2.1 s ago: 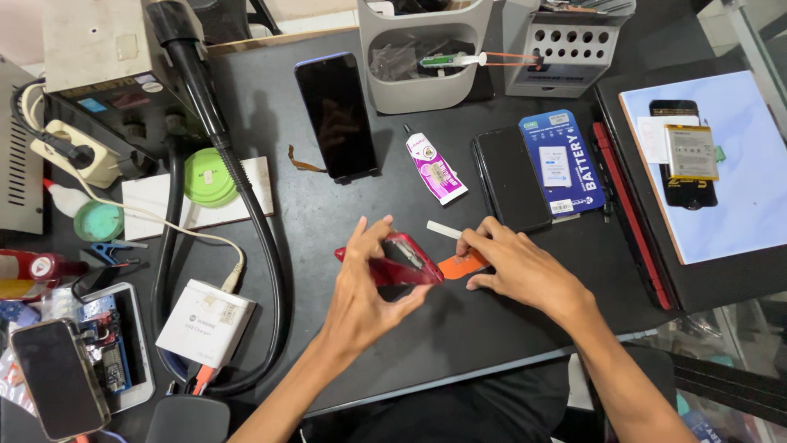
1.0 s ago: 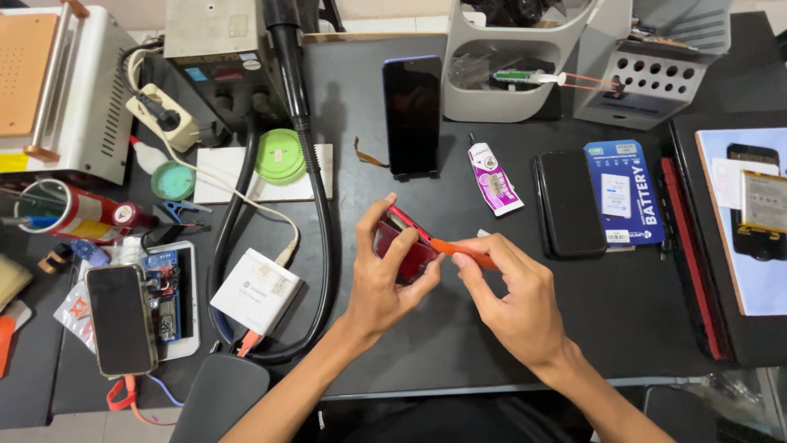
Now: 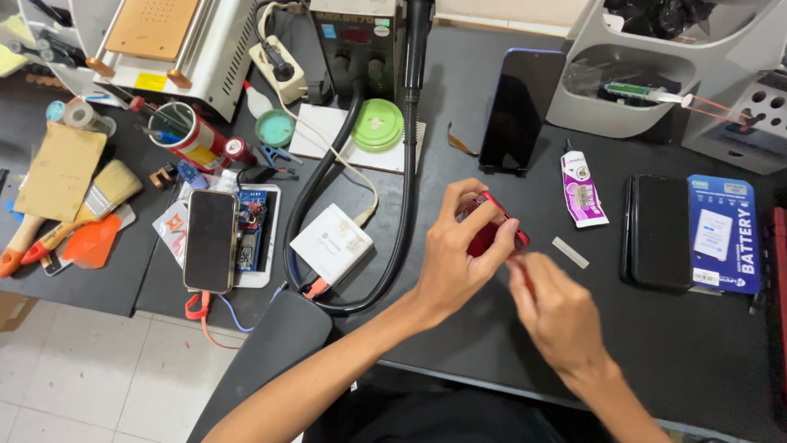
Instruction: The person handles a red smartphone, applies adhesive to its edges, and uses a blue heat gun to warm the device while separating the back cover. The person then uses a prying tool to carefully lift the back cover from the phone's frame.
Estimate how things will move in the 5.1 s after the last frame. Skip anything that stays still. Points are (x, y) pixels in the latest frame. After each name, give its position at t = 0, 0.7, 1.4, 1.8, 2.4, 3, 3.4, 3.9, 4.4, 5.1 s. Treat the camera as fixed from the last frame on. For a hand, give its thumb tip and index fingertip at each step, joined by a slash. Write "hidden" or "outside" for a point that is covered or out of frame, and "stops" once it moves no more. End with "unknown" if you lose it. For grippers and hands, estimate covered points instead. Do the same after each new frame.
red smartphone body: (499, 219) (501, 214) (572, 232) (535, 275) stops
phone back cover with gray inner side: (481, 234) (476, 247) (537, 255) (457, 234) (441, 218) stops
orange plastic pry tool: (515, 255) (497, 270) (582, 286) hidden hidden hidden hidden hidden hidden hidden
blue rotary tool with thin metal rod: hidden hidden hidden hidden hidden outside outside outside outside (61, 221)
left hand: (513, 226)/(502, 221) (483, 246)/(500, 214) (510, 282)/(564, 217) (440, 224)/(461, 193) (423, 190)/(424, 179) (25, 168)/(53, 184) outside outside outside outside
right hand: (515, 271)/(520, 264) (501, 284)/(505, 278) (565, 252)/(574, 209) (587, 281)/(591, 276) (568, 237)/(566, 231) (110, 209)/(115, 194) outside outside outside (118, 268)/(102, 230)

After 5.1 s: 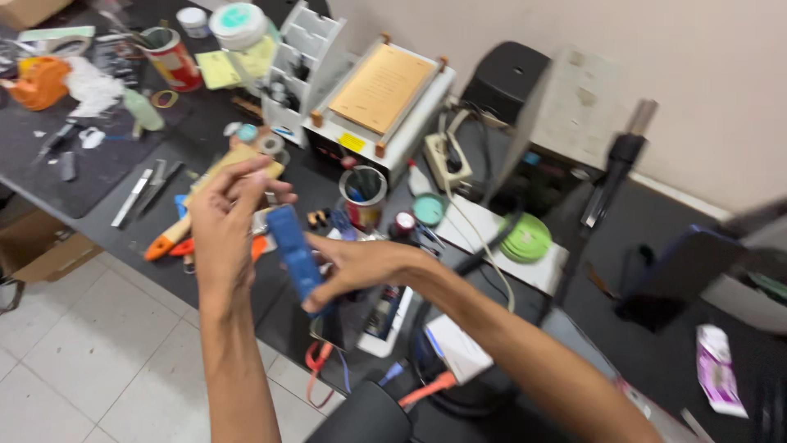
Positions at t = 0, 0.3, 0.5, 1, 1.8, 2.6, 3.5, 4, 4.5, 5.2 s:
phone back cover with gray inner side: (572, 342) (572, 342) (572, 342) (572, 342) (572, 342) (571, 395) outside (652, 370) (580, 324) (590, 330)
blue rotary tool with thin metal rod: (296, 256) (511, 325) (602, 391) outside outside outside outside outside outside outside
left hand: (261, 174)/(270, 161) (462, 250)/(463, 245) (527, 307)/(521, 302) outside (597, 352)/(639, 333) (604, 370)/(612, 378) outside (690, 386)/(697, 368) (603, 321)/(617, 319) (594, 311)/(629, 336)
right hand: (306, 304)/(287, 259) (479, 336)/(469, 321) (571, 409)/(545, 366) outside outside outside outside (687, 432)/(698, 419) outside outside

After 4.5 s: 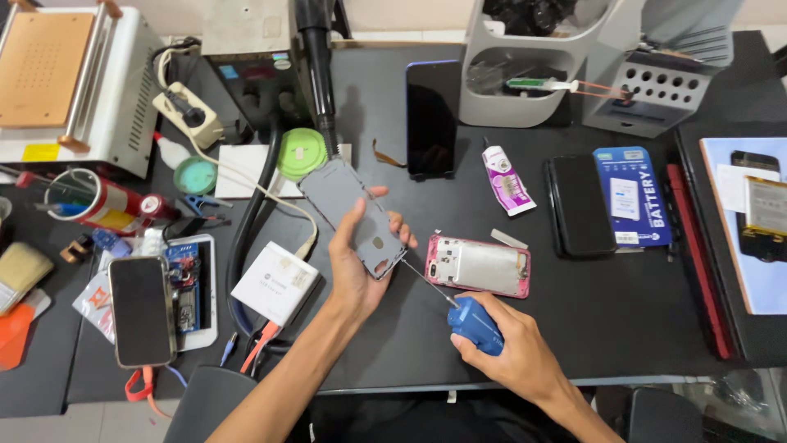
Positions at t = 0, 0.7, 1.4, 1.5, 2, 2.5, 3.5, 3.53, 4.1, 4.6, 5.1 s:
blue rotary tool with thin metal rod: (476, 326) (469, 329) (467, 333) (465, 334) (467, 333) (469, 332) (468, 334) (468, 334) (463, 338) stops
left hand: (359, 204)/(384, 193) (331, 202)/(381, 206) (328, 201)/(383, 205) (327, 201)/(381, 205) (327, 201)/(381, 207) (332, 203)/(384, 206) (330, 201)/(385, 205) (329, 201)/(385, 205) (326, 201)/(386, 207) (321, 200)/(383, 204) (320, 200)/(381, 203)
right hand: (456, 342)/(462, 302) (450, 343)/(459, 302) (450, 348)/(457, 306) (449, 349)/(456, 308) (450, 349)/(457, 307) (451, 348)/(459, 305) (451, 350)/(457, 308) (450, 350)/(457, 308) (447, 354)/(451, 313) stops

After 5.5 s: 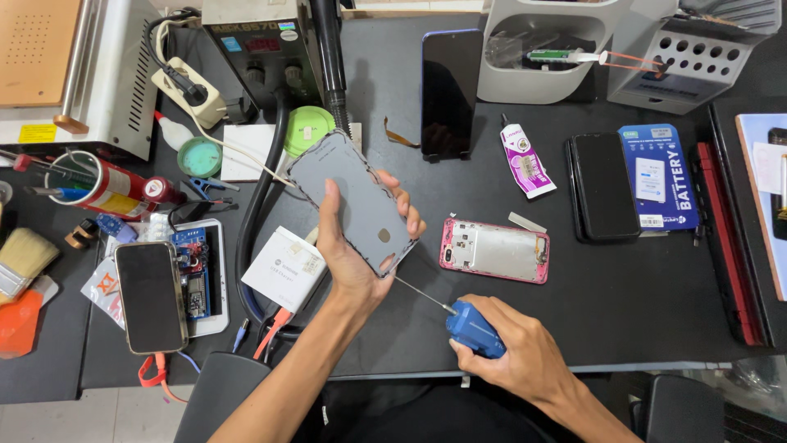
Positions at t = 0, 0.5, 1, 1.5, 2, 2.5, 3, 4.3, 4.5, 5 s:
phone back cover with gray inner side: (353, 203) (352, 203) (356, 203) (353, 205) (348, 202) (346, 202) (371, 204) (373, 218) (371, 218) (384, 203)
blue rotary tool with thin metal rod: (475, 330) (481, 327) (474, 330) (471, 335) (461, 342) (454, 347) (494, 324) (478, 332) (480, 334) (508, 305)
left hand: (323, 182)/(390, 185) (322, 181)/(390, 184) (326, 184)/(392, 188) (324, 185)/(392, 187) (304, 187)/(386, 187) (290, 195)/(385, 187) (373, 184)/(380, 150) (330, 184)/(383, 176) (321, 184)/(379, 175) (393, 206)/(381, 153)
right hand: (458, 346)/(463, 302) (462, 340)/(468, 295) (457, 346)/(461, 304) (455, 351)/(458, 308) (443, 361)/(445, 318) (433, 366)/(436, 326) (475, 342)/(474, 305) (462, 348)/(464, 303) (463, 349)/(465, 304) (486, 323)/(495, 277)

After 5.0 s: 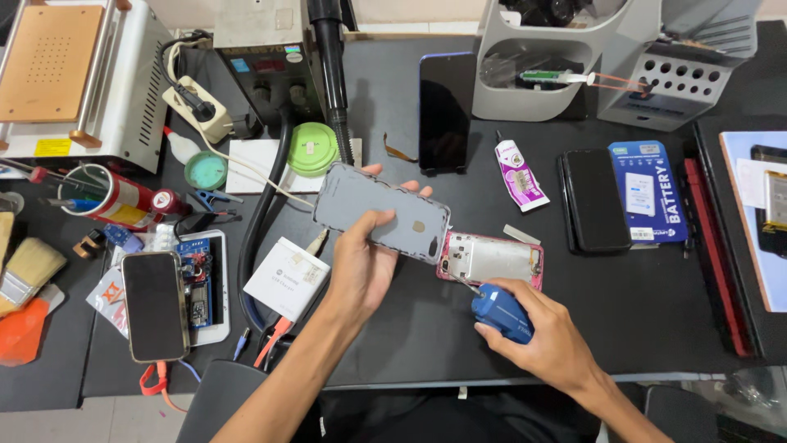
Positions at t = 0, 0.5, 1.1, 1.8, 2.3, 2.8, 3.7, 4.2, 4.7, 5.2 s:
phone back cover with gray inner side: (381, 213) (409, 224) (409, 229) (401, 233) (390, 228) (395, 231) (402, 232) (407, 238) stops
blue rotary tool with thin metal rod: (502, 313) (516, 307) (534, 321) (522, 323) (516, 323) (507, 314) (504, 314) (509, 319) (500, 314) (500, 317)
left hand: (390, 216)/(379, 166) (415, 223)/(413, 188) (430, 254)/(407, 195) (423, 254)/(408, 202) (413, 248)/(399, 198) (406, 243)/(407, 204) (410, 245)/(413, 210) (413, 246)/(422, 218) (407, 241)/(423, 217) (408, 240)/(422, 214)
right hand: (480, 330)/(489, 285) (497, 324)/(507, 282) (518, 336)/(524, 292) (507, 339)/(510, 296) (502, 339)/(504, 295) (495, 332)/(498, 287) (491, 332)/(494, 288) (496, 335)/(500, 293) (487, 331)/(491, 287) (487, 334)/(489, 293)

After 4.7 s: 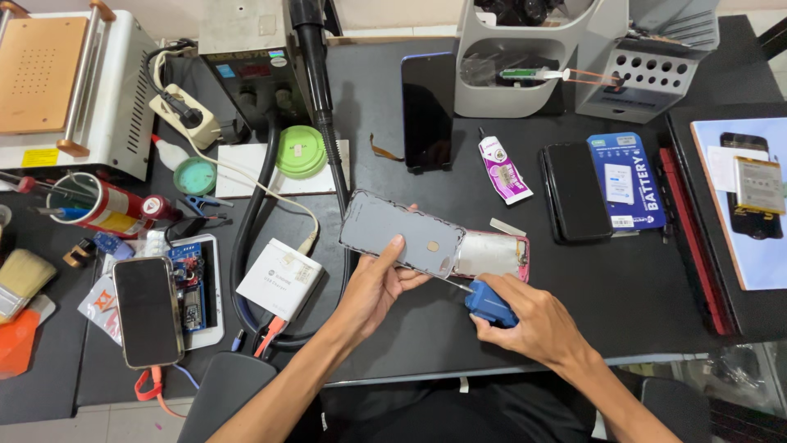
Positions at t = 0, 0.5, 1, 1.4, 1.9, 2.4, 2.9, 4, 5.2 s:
phone back cover with gray inner side: (402, 234) (401, 232) (400, 224) (404, 227) (408, 229) (406, 228) (401, 226) (449, 275) (449, 275)
blue rotary tool with thin metal rod: (491, 304) (491, 306) (504, 297) (501, 297) (500, 299) (501, 302) (500, 300) (531, 298) (605, 265)
left hand: (396, 236)/(411, 213) (397, 235)/(411, 209) (397, 229)/(410, 203) (402, 234)/(412, 208) (403, 235)/(415, 210) (403, 234)/(416, 211) (398, 232)/(409, 206) (452, 287)/(435, 274) (423, 272)/(424, 264)
right hand: (479, 321)/(481, 278) (479, 323)/(480, 284) (491, 314)/(496, 271) (490, 314)/(493, 271) (490, 317)/(491, 273) (490, 319)/(492, 276) (488, 319)/(491, 275) (519, 320)/(514, 275) (581, 277)/(605, 246)

